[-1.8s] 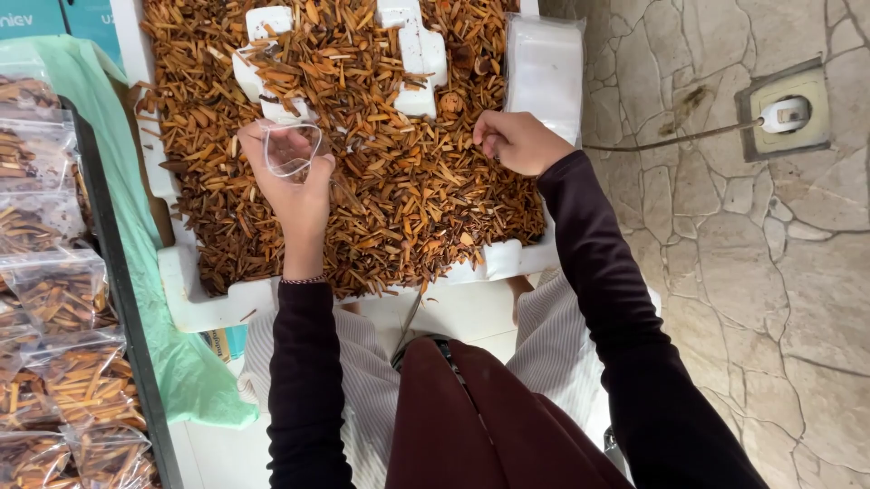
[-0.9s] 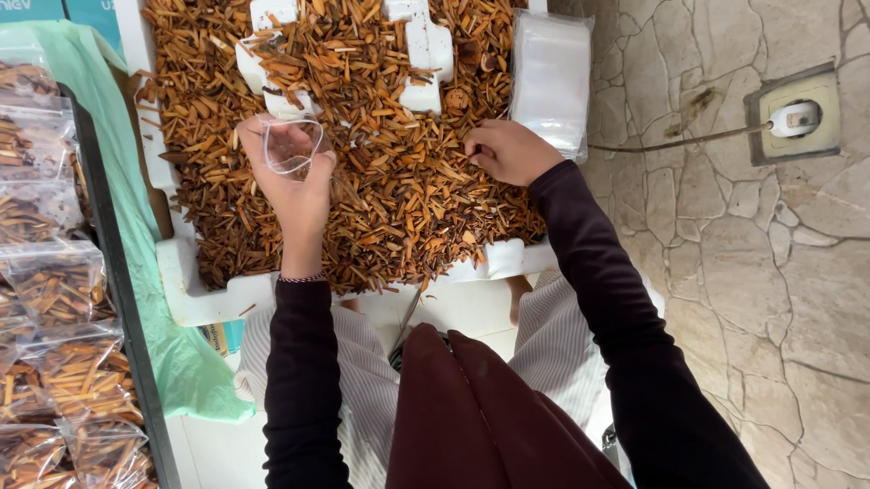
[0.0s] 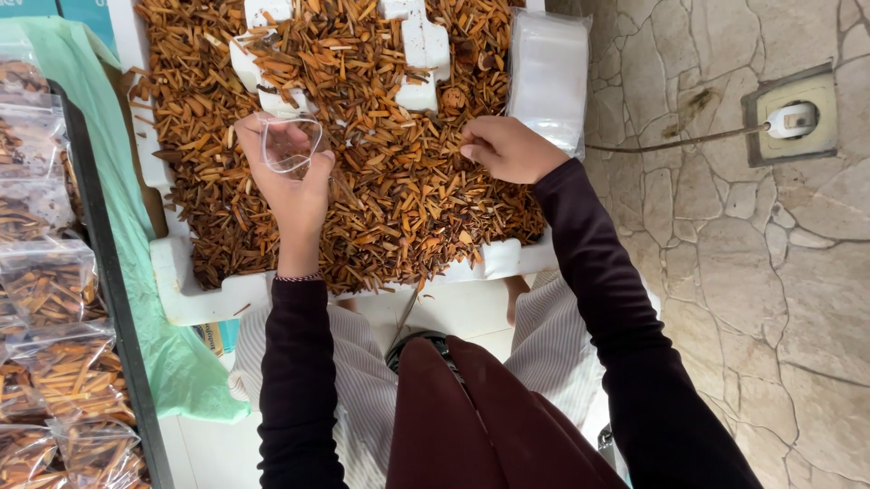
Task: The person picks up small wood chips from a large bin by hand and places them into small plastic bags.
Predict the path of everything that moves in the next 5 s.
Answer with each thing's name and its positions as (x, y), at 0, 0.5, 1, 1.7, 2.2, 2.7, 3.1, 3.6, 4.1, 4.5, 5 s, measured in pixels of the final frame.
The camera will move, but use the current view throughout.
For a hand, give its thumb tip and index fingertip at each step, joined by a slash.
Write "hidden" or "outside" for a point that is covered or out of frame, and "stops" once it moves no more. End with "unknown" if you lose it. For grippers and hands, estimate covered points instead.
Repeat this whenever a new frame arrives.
small clear zip bag with wood chips: (292, 147) (288, 146) (289, 146) (292, 145) (290, 145) (294, 145) (289, 145) (285, 145) (282, 147) (283, 146) (345, 152)
small handful of brown wood chips: hidden (467, 139) (462, 134) (463, 137) (464, 138) hidden hidden hidden (476, 122) (499, 121) (475, 123)
left hand: (328, 150)/(283, 129) (323, 151)/(277, 127) (323, 150)/(280, 125) (326, 150)/(283, 125) (325, 150)/(278, 125) (329, 151)/(283, 124) (326, 150)/(278, 123) (324, 150)/(275, 124) (313, 149)/(273, 135) (315, 149)/(276, 133) (364, 160)/(341, 142)
right hand: (465, 145)/(469, 154) (463, 129)/(467, 145) (462, 106)/(434, 115) (455, 130)/(461, 146) (459, 144)/(456, 143) (448, 164)/(447, 166) (440, 174)/(432, 177) (443, 173)/(439, 175) (473, 107)/(476, 112) (513, 97)/(507, 113) (491, 90)/(477, 101)

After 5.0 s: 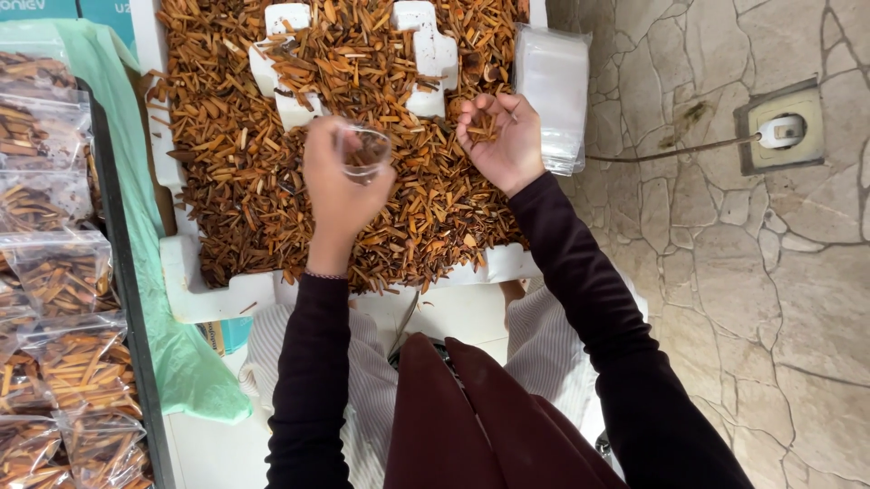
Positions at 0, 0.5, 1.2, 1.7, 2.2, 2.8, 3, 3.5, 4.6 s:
small clear zip bag with wood chips: (362, 152) (426, 158) (417, 155) (322, 186) (340, 184) (345, 183) (344, 182) (331, 180) (265, 251)
small handful of brown wood chips: (484, 129) (440, 146) hidden hidden hidden hidden hidden hidden hidden
left hand: (379, 160)/(359, 142) (439, 170)/(419, 149) (430, 171)/(417, 150) (262, 192)/(287, 134) (282, 193)/(309, 126) (293, 191)/(327, 128) (291, 194)/(323, 121) (276, 194)/(316, 109) (202, 251)/(215, 197)
right hand: (500, 98)/(486, 108) (478, 91)/(442, 131) (524, 87)/(450, 38) (402, 172)/(385, 158) (377, 222)/(358, 195) (373, 233)/(355, 183) (374, 214)/(361, 183) (367, 232)/(353, 219) (546, 201)/(552, 198)

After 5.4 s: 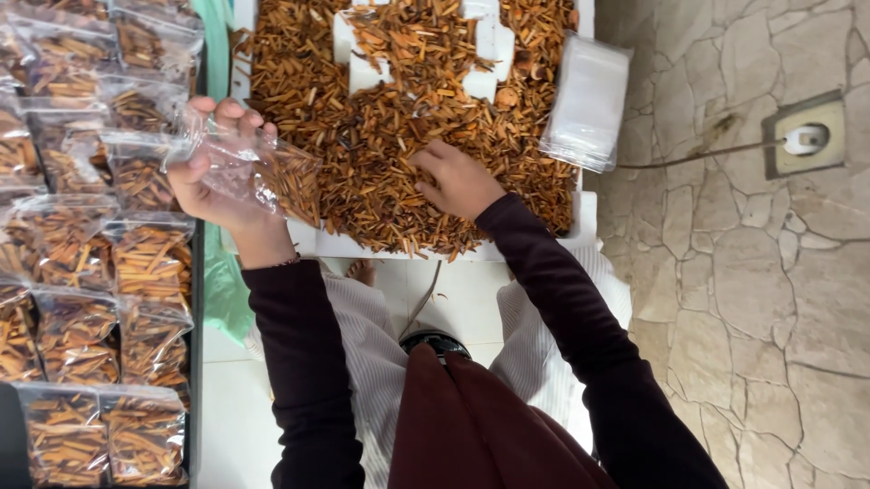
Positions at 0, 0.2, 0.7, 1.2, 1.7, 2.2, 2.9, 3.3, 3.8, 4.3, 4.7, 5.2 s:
small clear zip bag with wood chips: (247, 164) (241, 158) (217, 151) (228, 145) (265, 130) (321, 119) (367, 111) (366, 108) (376, 107) (386, 105) (386, 104) (383, 98)
small handful of brown wood chips: hidden hidden hidden hidden hidden (434, 124) (452, 110) (444, 111) (450, 109) (457, 113) (464, 110) (474, 99)
left hand: (201, 160)/(204, 100) (194, 144)/(204, 102) (186, 132)/(187, 93) (207, 126)/(207, 84) (252, 114)/(250, 77) (335, 107)/(315, 72) (382, 108)/(368, 71) (380, 108)/(366, 69) (389, 105)/(377, 70) (407, 104)/(392, 68) (403, 108)/(391, 69) (397, 106)/(389, 67)
right hand: (417, 184)/(413, 166) (389, 185)/(386, 161) (391, 158)/(399, 158) (378, 184)/(373, 165) (396, 180)/(390, 172) (439, 116)/(432, 116) (463, 107)/(450, 96) (447, 120)/(439, 99) (460, 116)/(437, 90) (452, 109)/(442, 94) (461, 102)/(448, 95) (490, 81)/(460, 75)

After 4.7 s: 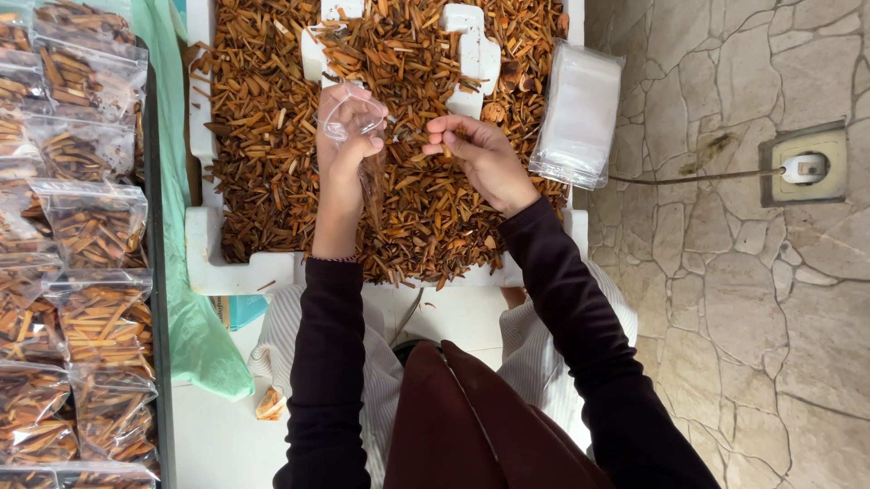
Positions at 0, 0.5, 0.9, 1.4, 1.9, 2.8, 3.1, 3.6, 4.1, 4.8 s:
small clear zip bag with wood chips: (360, 139) (356, 138) (404, 146) (440, 151) (394, 128) (363, 123) (357, 122) (315, 136) (301, 189) (290, 213)
small handful of brown wood chips: (447, 145) (458, 133) (461, 130) (452, 131) hidden hidden hidden hidden hidden hidden
left hand: (380, 142)/(364, 101) (373, 146)/(362, 105) (418, 160)/(410, 127) (461, 171)/(433, 135) (414, 138)/(399, 115) (387, 130)/(351, 118) (382, 129)/(345, 109) (333, 126)/(300, 115) (307, 169)/(276, 164) (287, 195)/(263, 189)
right hand: (444, 137)/(429, 129) (475, 114)/(441, 107) (474, 117)/(446, 96) (475, 118)/(448, 92) (490, 115)/(482, 103) (466, 167)/(459, 169) (467, 158)/(458, 160) (540, 153)/(532, 156) (650, 167)/(640, 165) (646, 366)/(665, 379)

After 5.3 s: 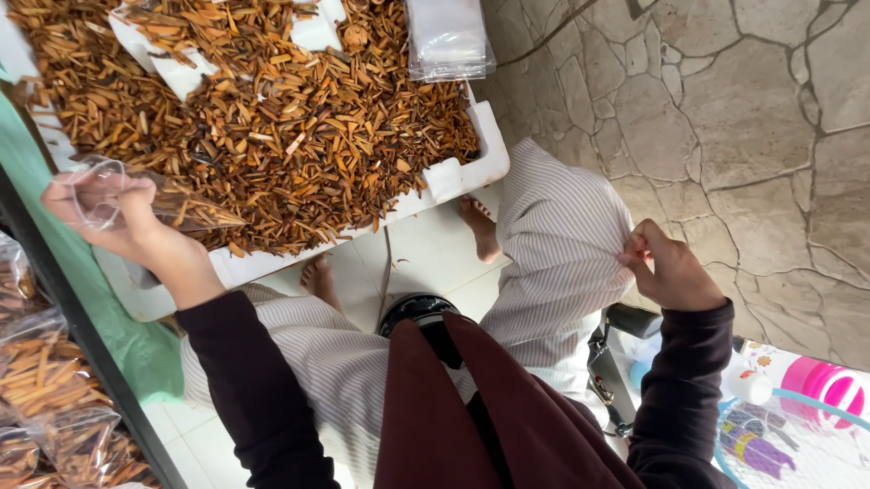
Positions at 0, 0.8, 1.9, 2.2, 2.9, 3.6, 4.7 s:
small clear zip bag with wood chips: (150, 201) (138, 192) (132, 105) (151, 108) (288, 120) (170, 112) (163, 97)
thin brown wood chip: hidden hidden hidden (328, 61) (287, 98) hidden hidden
left hand: (136, 186)/(97, 186) (137, 176)/(89, 172) (167, 92)/(104, 81) (187, 101)/(129, 86) (315, 133)/(277, 106) (197, 98)/(146, 78) (194, 85)/(148, 81)
right hand: (624, 258)/(640, 254) (597, 254)/(625, 250) (334, 69)/(335, 63) (331, 60)/(332, 61) (298, 97)/(288, 91) (345, 53)/(344, 47) (314, 86)/(312, 79)

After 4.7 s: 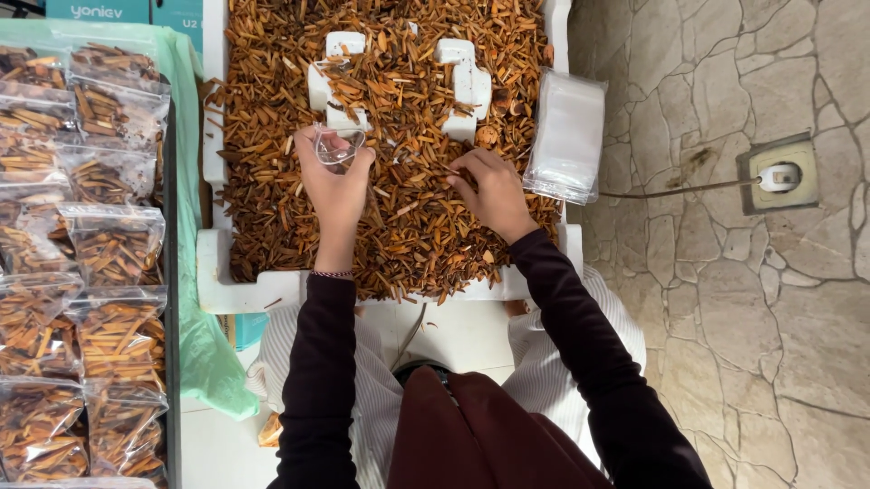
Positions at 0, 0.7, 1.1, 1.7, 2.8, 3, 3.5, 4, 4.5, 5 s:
small clear zip bag with wood chips: (340, 151) (367, 155) (425, 181) (403, 161) (350, 153) (349, 152) (349, 153) (367, 152) (366, 152) (428, 191)
thin orange-brown wood chip: hidden (485, 146) (438, 175) hidden hidden hidden hidden hidden hidden hidden
small brown wood chip: hidden hidden hidden hidden hidden hidden hidden hidden (468, 161) (434, 197)
left hand: (367, 150)/(335, 135) (388, 164)/(361, 141) (432, 198)/(422, 170) (421, 174)/(394, 150) (376, 152)/(336, 133) (375, 153)/(335, 131) (376, 153)/(337, 132) (386, 156)/(356, 140) (381, 162)/(356, 143) (444, 205)/(429, 178)
right hand: (451, 174)/(452, 167) (492, 143)/(493, 143) (448, 175)/(443, 166) (503, 173)/(500, 165) (464, 175)/(466, 171) (479, 161)/(484, 158) (467, 164)/(474, 164) (466, 177)/(466, 175) (469, 167)/(468, 167) (438, 198)/(436, 190)

